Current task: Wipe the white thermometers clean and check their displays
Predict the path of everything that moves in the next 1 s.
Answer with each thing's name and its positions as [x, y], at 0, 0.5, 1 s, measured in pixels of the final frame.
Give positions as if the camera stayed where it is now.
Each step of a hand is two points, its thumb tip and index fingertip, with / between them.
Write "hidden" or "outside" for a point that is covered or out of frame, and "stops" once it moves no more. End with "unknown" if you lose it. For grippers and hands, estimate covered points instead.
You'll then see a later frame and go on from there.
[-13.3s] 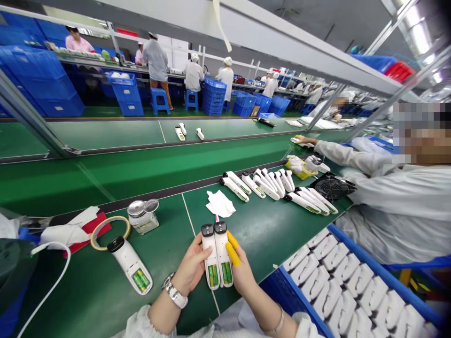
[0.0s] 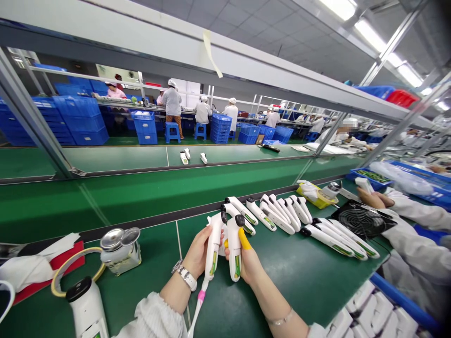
left hand: [213, 225]/[220, 229] [206, 221]/[220, 228] [223, 240]/[220, 224]
right hand: [239, 228]/[224, 232] [239, 228]/[225, 232] [225, 238]/[224, 228]

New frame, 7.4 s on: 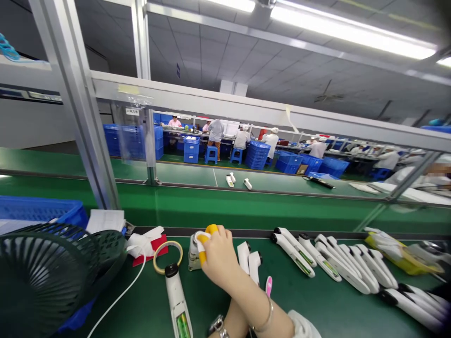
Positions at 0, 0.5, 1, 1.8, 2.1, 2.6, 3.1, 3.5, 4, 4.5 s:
white infrared thermometer: hidden [241, 252] [242, 277] [243, 280] [244, 280] [243, 269] [246, 271] [250, 275] [252, 276] [254, 277]
white infrared thermometer: hidden [252, 263] [253, 291] [254, 295] [254, 296] [255, 277] [256, 280] [260, 282] [261, 283] [263, 287]
white wiping cloth: [200, 241] [205, 239] [220, 235] [218, 233] [218, 233] [271, 242] [272, 279] [273, 280] [273, 281] [273, 285]
right hand: [204, 251]/[202, 247] [205, 246]/[209, 244] [220, 239]/[216, 229] [218, 239]/[224, 240] [218, 239]/[223, 240] [267, 243]/[260, 229] [273, 282]/[262, 271] [272, 285]/[262, 270] [272, 287]/[261, 277] [273, 287]/[262, 281]

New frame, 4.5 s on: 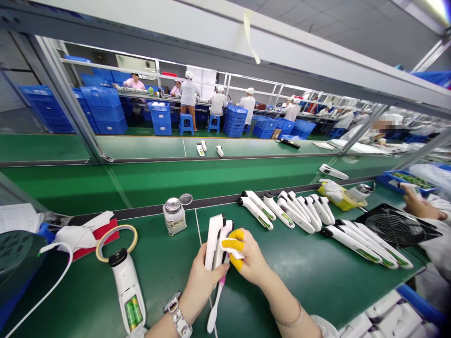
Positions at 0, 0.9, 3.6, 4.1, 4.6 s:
white wiping cloth: [232, 248] [235, 240] [225, 236] [226, 239] [234, 243]
right hand: [232, 249]/[221, 246] [235, 246]/[224, 241] [222, 244]/[228, 252] [217, 248]/[223, 234] [226, 243]/[224, 237]

